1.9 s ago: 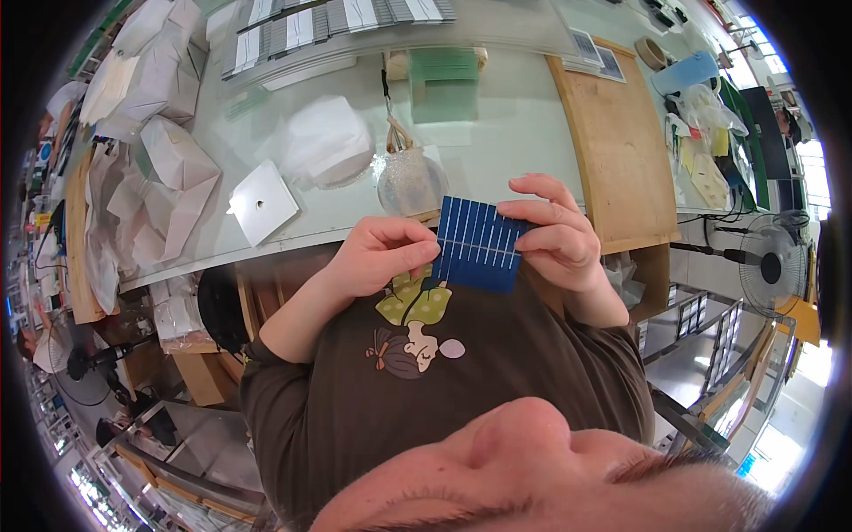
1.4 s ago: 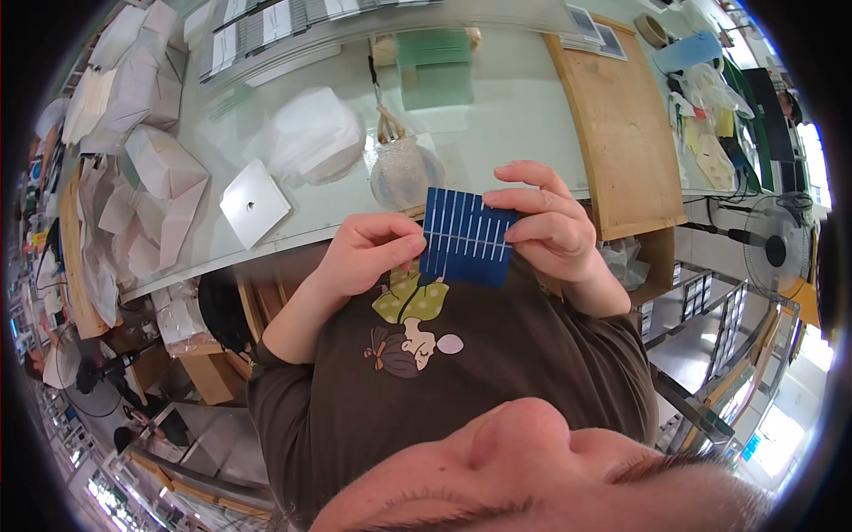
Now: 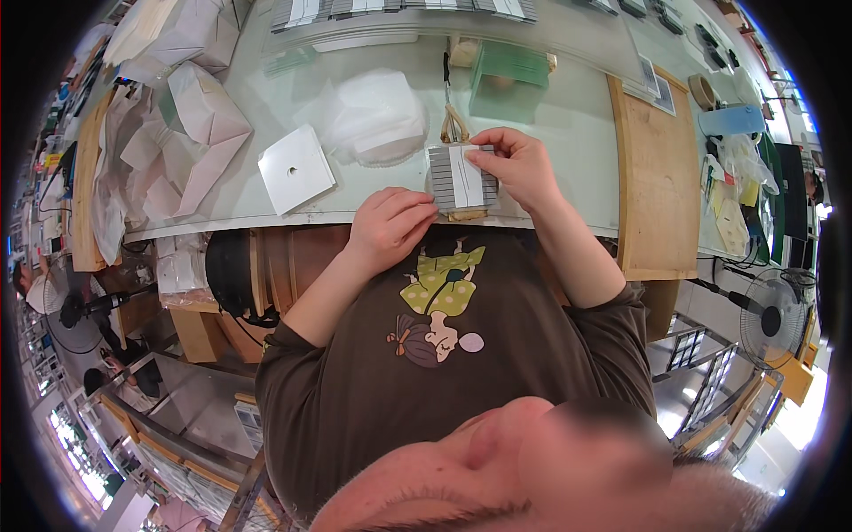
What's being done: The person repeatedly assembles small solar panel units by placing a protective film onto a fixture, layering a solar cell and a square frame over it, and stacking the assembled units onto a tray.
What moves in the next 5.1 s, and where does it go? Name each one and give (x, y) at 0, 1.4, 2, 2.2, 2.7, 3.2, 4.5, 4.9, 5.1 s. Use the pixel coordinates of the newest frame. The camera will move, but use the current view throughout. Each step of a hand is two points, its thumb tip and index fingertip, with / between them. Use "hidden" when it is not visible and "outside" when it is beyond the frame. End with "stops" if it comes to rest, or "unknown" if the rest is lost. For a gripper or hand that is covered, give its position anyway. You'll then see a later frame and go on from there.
white square backing sheet with hole: (296, 169) (296, 169) (297, 166) (294, 168) (424, 169) (460, 174) (466, 179) stops
left hand: (427, 217)/(433, 207) (424, 219)/(434, 207) (292, 208)/(283, 188) (282, 198)/(278, 184) (412, 214)/(418, 210) (443, 186)/(422, 200) (425, 188)/(442, 176) (445, 155)/(426, 146) (423, 162)/(408, 152)
right hand: (470, 155)/(471, 145) (495, 154)/(489, 144) (512, 154)/(508, 146) (517, 156)/(513, 149) (481, 190)/(476, 170) (488, 190)/(494, 168) (509, 201)/(498, 188) (495, 199)/(499, 174) (509, 197)/(508, 177)

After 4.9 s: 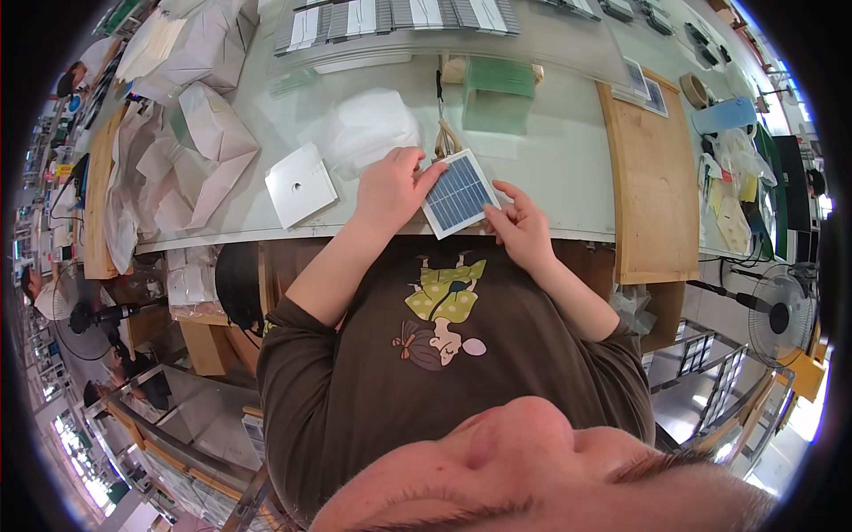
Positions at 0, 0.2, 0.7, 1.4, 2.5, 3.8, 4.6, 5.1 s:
blue solar cell with grey back: (458, 194) (458, 193) (455, 194) (455, 194) (453, 195) (658, 136) (636, 76) (636, 76)
white square backing sheet with hole: (458, 194) (458, 193) (455, 194) (455, 194) (453, 195) (663, 137) hidden hidden
stack of grey solar cells: (486, 15) (486, 15) (486, 15) (486, 15) (486, 15) (486, 15) (486, 15) (503, 32)
left hand: (440, 167)/(423, 159) (419, 174)/(405, 165) (431, 231)/(438, 237) (428, 230)/(431, 240) (428, 223)/(429, 237) (383, 197)/(382, 208) (396, 178)/(400, 184) (474, 52)/(472, 62)
right hand: (491, 208)/(494, 184) (504, 206)/(503, 187) (499, 207)/(499, 185) (496, 208)/(496, 189) (494, 202)/(495, 188) (678, 156)/(673, 152) (528, 29)/(523, 11) (492, 24)/(485, 15)

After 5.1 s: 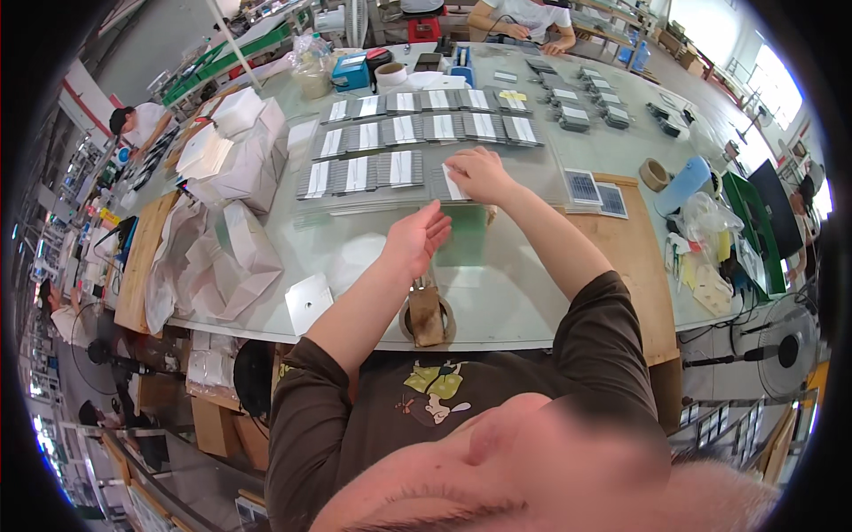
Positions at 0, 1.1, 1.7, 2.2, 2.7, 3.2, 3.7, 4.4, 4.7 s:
stack of grey solar cells: (459, 181) (519, 287) (512, 300) stops
stack of grey solar cells: (401, 168) (396, 168) (403, 175) (418, 213) (517, 293) (505, 294) (511, 300) (523, 296) (523, 296)
left hand: (435, 203)/(439, 210) (517, 296)/(506, 287) (420, 228)/(419, 226) (406, 220)/(404, 221) (515, 297)/(506, 293) (481, 312)/(475, 302) (403, 333)/(412, 326) (385, 330)/(389, 324) (350, 297)/(347, 283)
right hand: (452, 174)/(449, 165) (403, 164)/(399, 155) (414, 172)/(406, 161) (439, 193)/(426, 175) (551, 237)/(548, 228) (501, 314)/(502, 279) (512, 329)/(508, 280) (477, 259)/(477, 229) (479, 227)/(481, 220)

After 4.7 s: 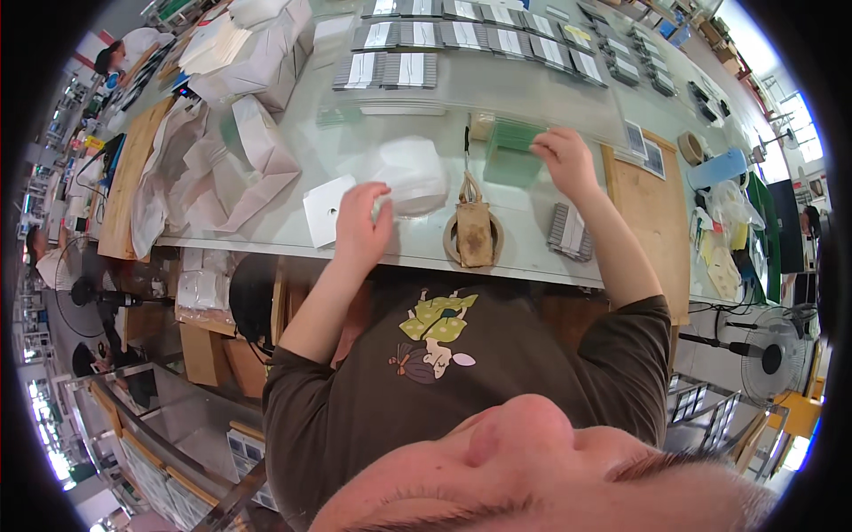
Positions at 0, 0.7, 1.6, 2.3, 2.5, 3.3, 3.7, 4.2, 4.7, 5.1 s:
clear square glass pane: (518, 138) (475, 234) (472, 232) (472, 232) hidden hidden hidden hidden hidden hidden
translucent protective film: (406, 170) (409, 166) (395, 124) (446, 196) (489, 236) (471, 231) (474, 231) (472, 232) (472, 232) hidden
blue solar cell with grey back: hidden hidden hidden hidden hidden (574, 228) (574, 228) (567, 230) (539, 218) (474, 231)
left hand: (386, 205)/(385, 188) (400, 195)/(392, 192) (370, 129)/(368, 132) (429, 210)/(450, 185) (467, 241)/(472, 235) (454, 242)/(439, 245) (457, 242)/(442, 246) (445, 269)/(446, 257) stops
right hand: (536, 149)/(539, 143) (504, 240)/(506, 227) (519, 239)/(523, 227) (505, 244)/(498, 233) (491, 241)/(481, 226) (489, 235)/(501, 212) (492, 235)/(504, 213) (567, 227)/(578, 206) (546, 212)/(546, 200) (476, 214)/(476, 205)

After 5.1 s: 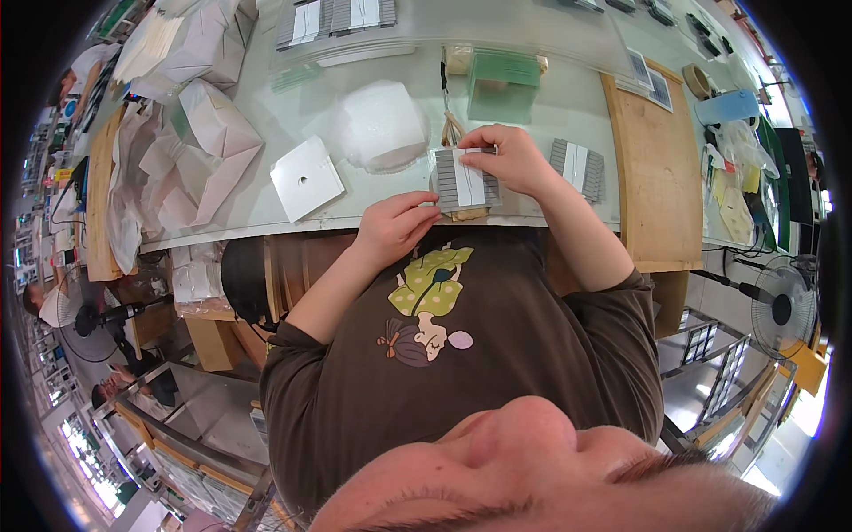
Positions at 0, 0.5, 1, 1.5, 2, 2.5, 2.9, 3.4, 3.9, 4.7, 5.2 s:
white square backing sheet with hole: (306, 178) (306, 178) (306, 178) (306, 178) (306, 178) (304, 176) (241, 172) (505, 126) (517, 130) (463, 174) (464, 177)
left hand: (434, 218)/(434, 211) (434, 217)/(443, 208) (430, 218)/(442, 210) (432, 218)/(442, 209) (430, 219)/(439, 208) (311, 211)/(300, 191) (252, 197)/(247, 191) (433, 202)/(434, 193) (434, 218)/(437, 208) (444, 192)/(431, 205) (446, 197)/(427, 210)
right hand: (465, 160)/(464, 148) (462, 159)/(461, 148) (506, 151)/(496, 141) (503, 154)/(493, 144) (500, 154)/(492, 144) (510, 154)/(504, 145) (514, 162)/(511, 153) (520, 147)/(508, 149) (533, 147)/(522, 148) (486, 187)/(496, 155) (485, 191)/(495, 159)

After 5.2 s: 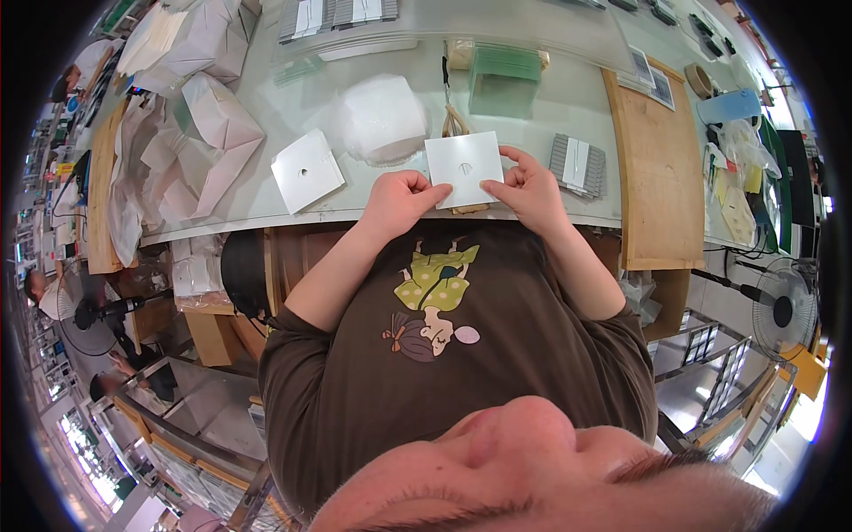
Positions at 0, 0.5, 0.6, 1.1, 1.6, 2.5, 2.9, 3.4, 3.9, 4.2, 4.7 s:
blue solar cell with grey back: hidden hidden hidden (468, 169) (460, 177) (460, 174) (460, 172) (461, 177) (471, 183) (622, 144) (659, 100)
white square backing sheet with hole: (465, 169) (464, 169) (462, 169) (468, 169) (460, 177) (460, 174) (460, 172) (463, 177) (480, 184) (634, 146) (665, 101)
left hand: (447, 190)/(428, 203) (444, 195)/(443, 184) (432, 194)/(441, 184) (450, 148)/(441, 137) (416, 182)/(410, 178) (437, 210)/(440, 217) (439, 208)/(439, 215) (428, 208)/(437, 194) (431, 203)/(440, 191) (405, 188)/(410, 179) unknown
right hand: (486, 185)/(496, 153) (503, 203)/(496, 179) (510, 200)/(496, 184) (500, 187)/(506, 162) (506, 188)/(508, 168) (499, 186)/(501, 170) (499, 180)/(503, 171) (503, 184)/(506, 177) (506, 195)/(507, 190) (647, 168)/(645, 164) (682, 109)/(677, 111)

